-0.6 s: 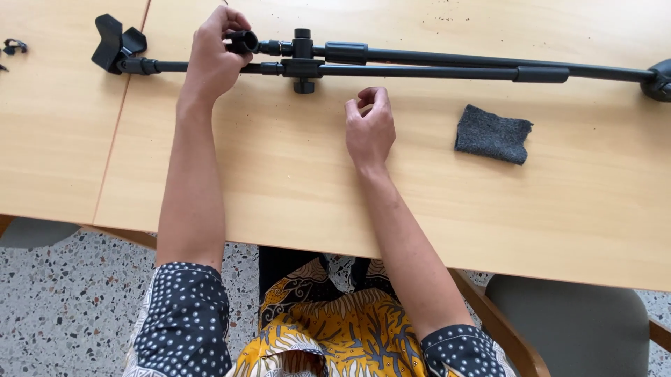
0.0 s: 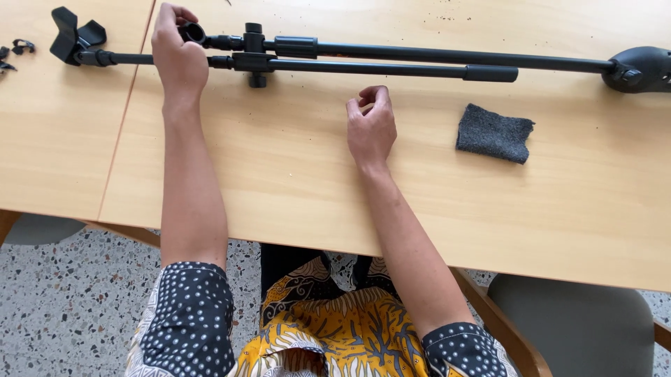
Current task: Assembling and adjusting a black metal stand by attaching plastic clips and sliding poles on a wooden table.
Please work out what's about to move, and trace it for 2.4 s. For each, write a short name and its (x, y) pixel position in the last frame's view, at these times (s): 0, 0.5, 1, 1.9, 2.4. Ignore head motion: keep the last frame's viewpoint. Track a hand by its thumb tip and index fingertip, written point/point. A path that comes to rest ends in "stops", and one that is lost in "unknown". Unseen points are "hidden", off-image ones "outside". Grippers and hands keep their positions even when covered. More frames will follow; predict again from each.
black metal microphone stand: (341, 59) (340, 57) (341, 56) (359, 71) (360, 64)
left hand: (184, 58)/(194, 24) (198, 45)/(186, 16) (204, 42)/(183, 15) (277, 54)/(255, 74) (276, 45)/(261, 58)

